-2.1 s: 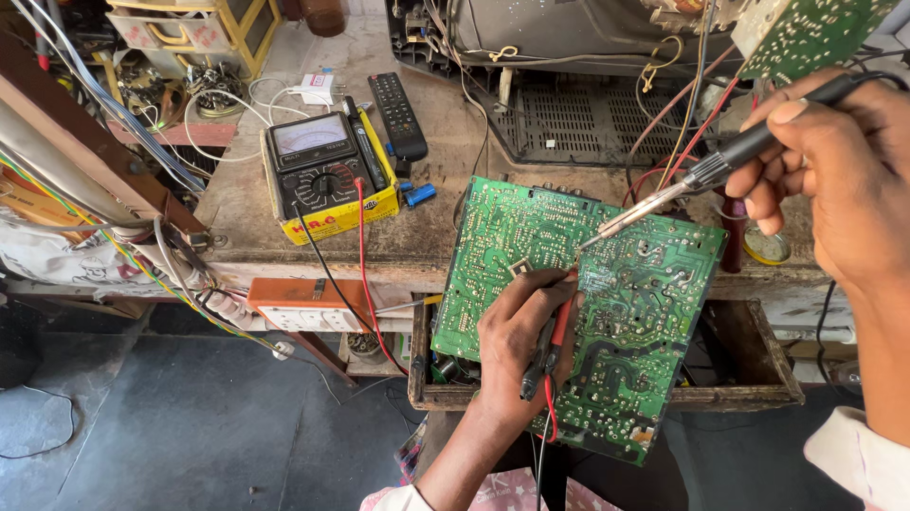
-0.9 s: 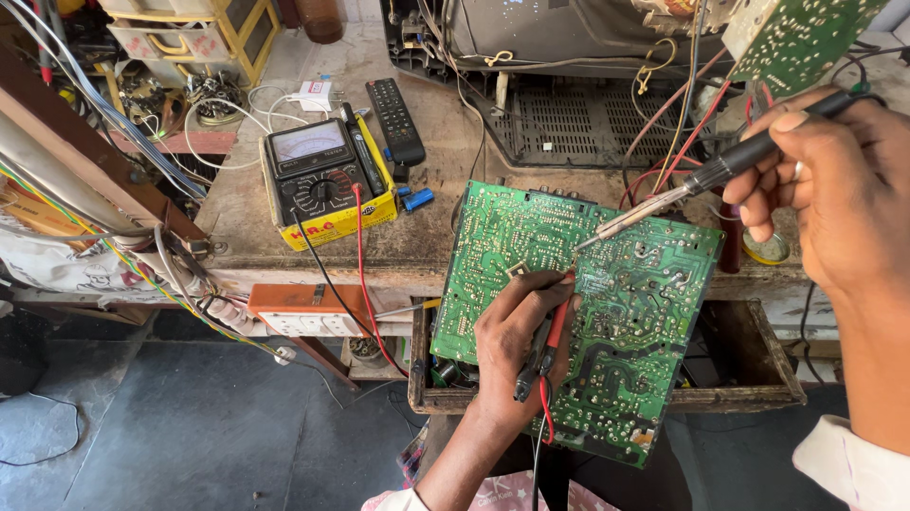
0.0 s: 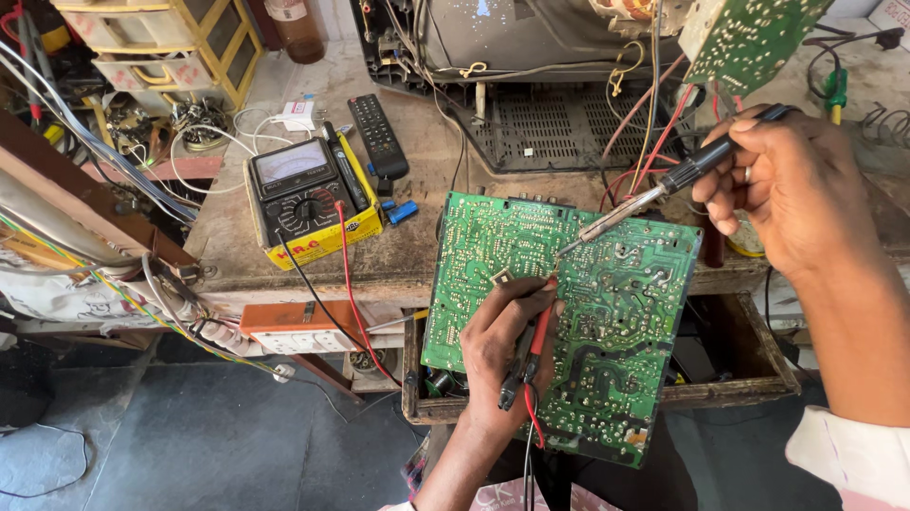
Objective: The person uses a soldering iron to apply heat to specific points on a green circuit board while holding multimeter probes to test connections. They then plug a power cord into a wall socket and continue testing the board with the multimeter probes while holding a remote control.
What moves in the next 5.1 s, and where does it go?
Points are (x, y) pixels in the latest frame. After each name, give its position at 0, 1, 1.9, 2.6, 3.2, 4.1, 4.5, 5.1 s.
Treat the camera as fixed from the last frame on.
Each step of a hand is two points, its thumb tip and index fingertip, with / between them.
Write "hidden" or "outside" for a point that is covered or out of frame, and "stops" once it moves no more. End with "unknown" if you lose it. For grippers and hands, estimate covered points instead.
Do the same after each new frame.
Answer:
black-handled soldering iron: (682, 173) outside hidden hidden hidden hidden hidden hidden
red multimeter probe: (540, 329) (538, 326) (566, 329) (616, 332) (655, 307) (657, 299) (653, 294) (647, 290)
black multimeter probe: (518, 366) (514, 366) (539, 364) (580, 374) (536, 331) (540, 329) (541, 326) (548, 330)
left hand: (556, 308)/(552, 295) (558, 302)/(547, 292) (583, 305)/(574, 286) (594, 341)/(606, 311) (567, 300)/(563, 274) (569, 293)/(568, 275) (568, 290)/(567, 275) (576, 295)/(574, 278)
right hand: (751, 128)/(726, 153) outside (771, 269)/(774, 236) (622, 314)/(619, 276) (618, 294)/(611, 268) (621, 289)/(615, 264) (620, 282)/(609, 257) (612, 277)/(603, 254)

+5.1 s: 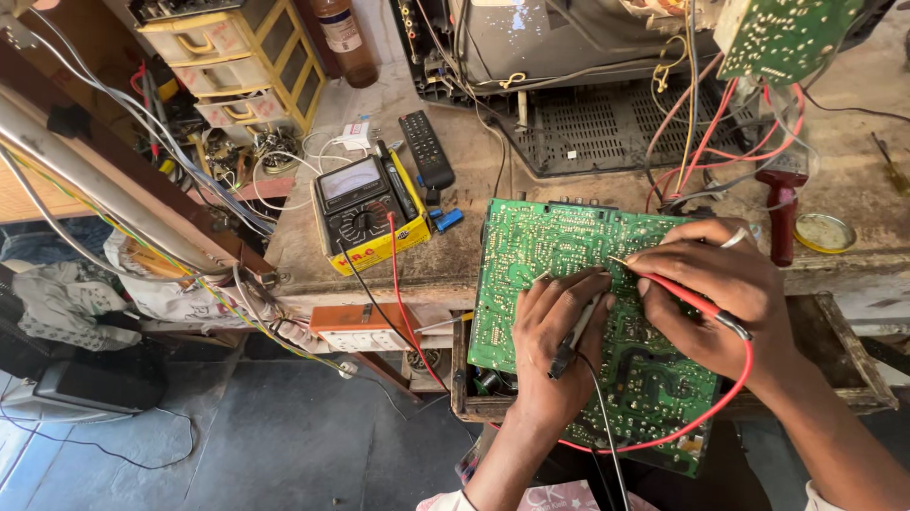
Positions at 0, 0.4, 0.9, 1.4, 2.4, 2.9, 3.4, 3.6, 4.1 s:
right hand: (647, 281)/(635, 258) (644, 283)/(631, 257) (636, 287)/(619, 258) (633, 282)/(618, 252) (639, 287)/(625, 253) (637, 284)/(624, 253) (637, 288)/(623, 260) stops

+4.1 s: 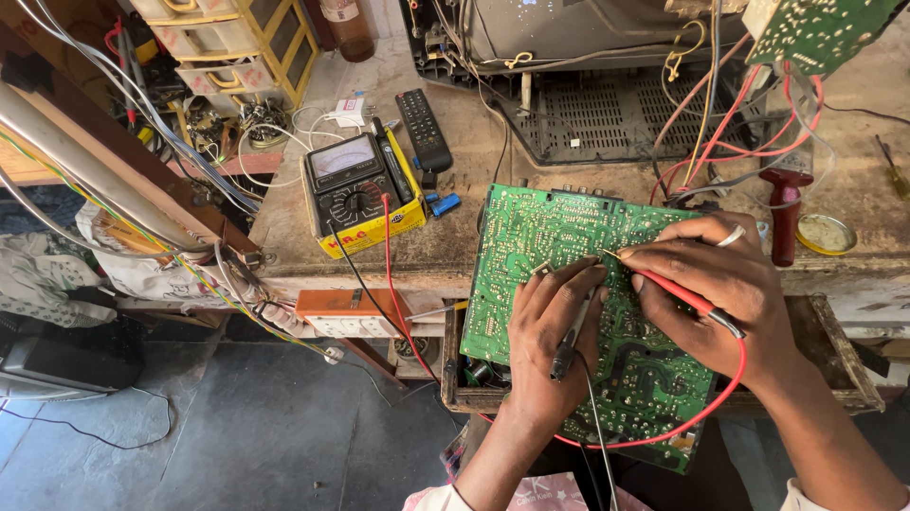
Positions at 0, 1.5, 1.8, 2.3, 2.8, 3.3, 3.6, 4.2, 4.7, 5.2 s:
black-handled soldering iron: hidden hidden hidden hidden outside outside outside outside (775, 197) (755, 199)
red multimeter probe: (675, 290) (676, 300) (674, 296) (632, 418) (614, 453) (595, 489) outside stops
black multimeter probe: (574, 329) (588, 341) (590, 340) (580, 330) (592, 342) (597, 338) (596, 338) (595, 349) (590, 357) (588, 358)
left hand: (599, 294)/(599, 270) (598, 318)/(606, 264) (601, 323)/(606, 265) (588, 315)/(609, 264) (611, 299)/(621, 275) (614, 295)/(624, 271) (610, 296)/(624, 272) (605, 317)/(613, 264) (594, 332)/(608, 269) (592, 329)/(604, 268)
right hand: (642, 283)/(629, 254) (646, 289)/(628, 263) (643, 288)/(629, 260) (677, 383)/(617, 353) outside outside outside outside (868, 176)/(847, 180) (842, 180)/(827, 180)

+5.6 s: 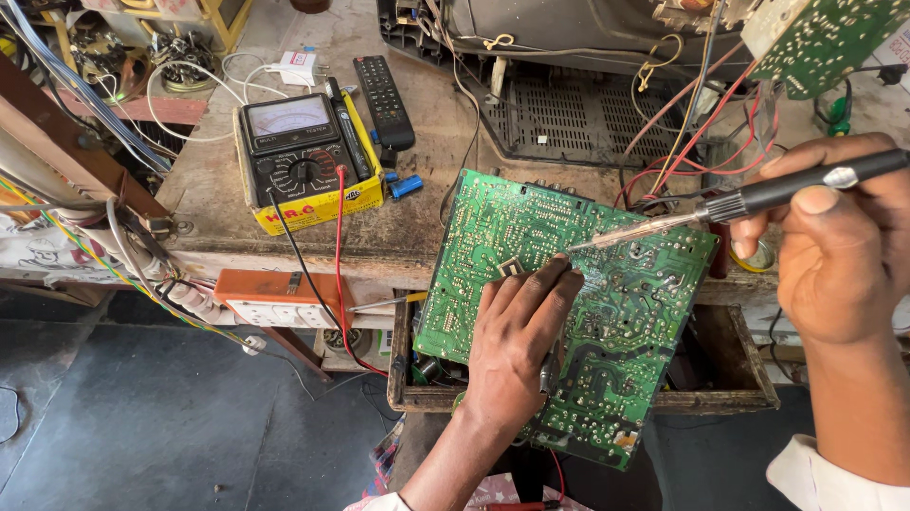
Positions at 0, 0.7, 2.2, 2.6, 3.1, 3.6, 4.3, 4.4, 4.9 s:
black-handled soldering iron: (727, 207) (722, 215) (726, 216) (719, 218) (721, 219) (767, 217) outside outside hidden
black multimeter probe: (547, 362) (547, 363) (546, 360) (543, 360) (545, 361) (544, 357) (555, 340) (556, 338) (574, 346)
left hand: (554, 331)/(574, 270) (554, 326)/(572, 270) (556, 330)/(575, 268) (556, 332)/(575, 270) (553, 330)/(575, 269) (553, 331)/(573, 268) (577, 296)/(590, 272) (578, 293)/(591, 269) (589, 300)/(611, 273)
right hand: (812, 192)/(791, 198) (816, 211)/(795, 203) (815, 205)/(797, 197) (810, 218)/(791, 196) (814, 217)/(793, 201) (879, 219)/(841, 215) outside outside outside

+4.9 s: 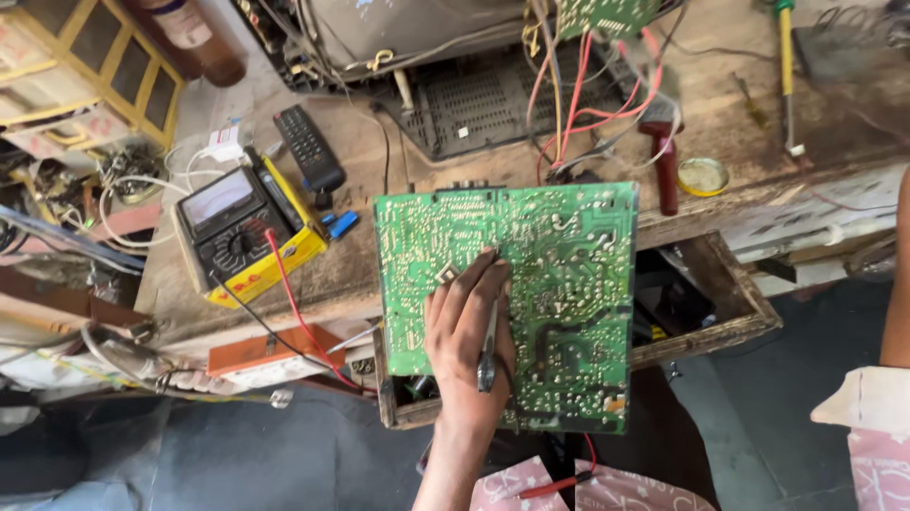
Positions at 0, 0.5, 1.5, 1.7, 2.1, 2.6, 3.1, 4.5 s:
red multimeter probe: (547, 488) (547, 488) (518, 477) (531, 504) outside (636, 369) (589, 272) (567, 274)
black multimeter probe: (489, 341) (484, 343) (369, 397) (328, 446) (305, 463) (375, 437) (439, 363) (442, 325)
left hand: (497, 291)/(501, 263) (492, 291)/(495, 267) (421, 343)/(403, 328) (374, 405)/(362, 378) (349, 424)/(336, 398) (419, 404)/(408, 379) (481, 320)/(466, 298) (470, 284)/(462, 267)
right hand: (883, 104)/(880, 93) (892, 155)/(866, 151) (539, 494)/(517, 458) outside/(525, 477) outside (628, 394)/(634, 369) (545, 272)/(536, 238) (529, 276)/(507, 254)

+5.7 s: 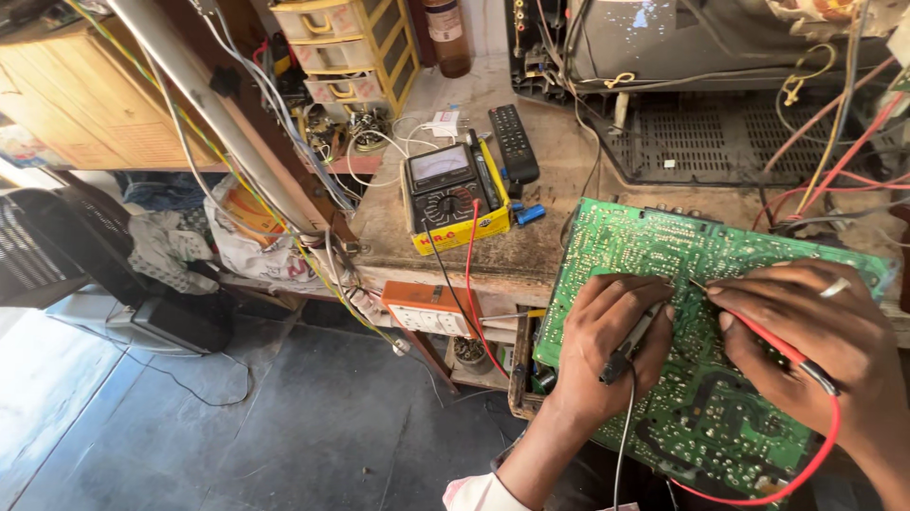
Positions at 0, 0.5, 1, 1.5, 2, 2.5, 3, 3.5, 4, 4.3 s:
left hand: (663, 313)/(667, 292) (665, 312)/(669, 289) (673, 319)/(683, 295) (674, 317)/(686, 297) (673, 320)/(678, 302) (674, 317)/(682, 296) stops

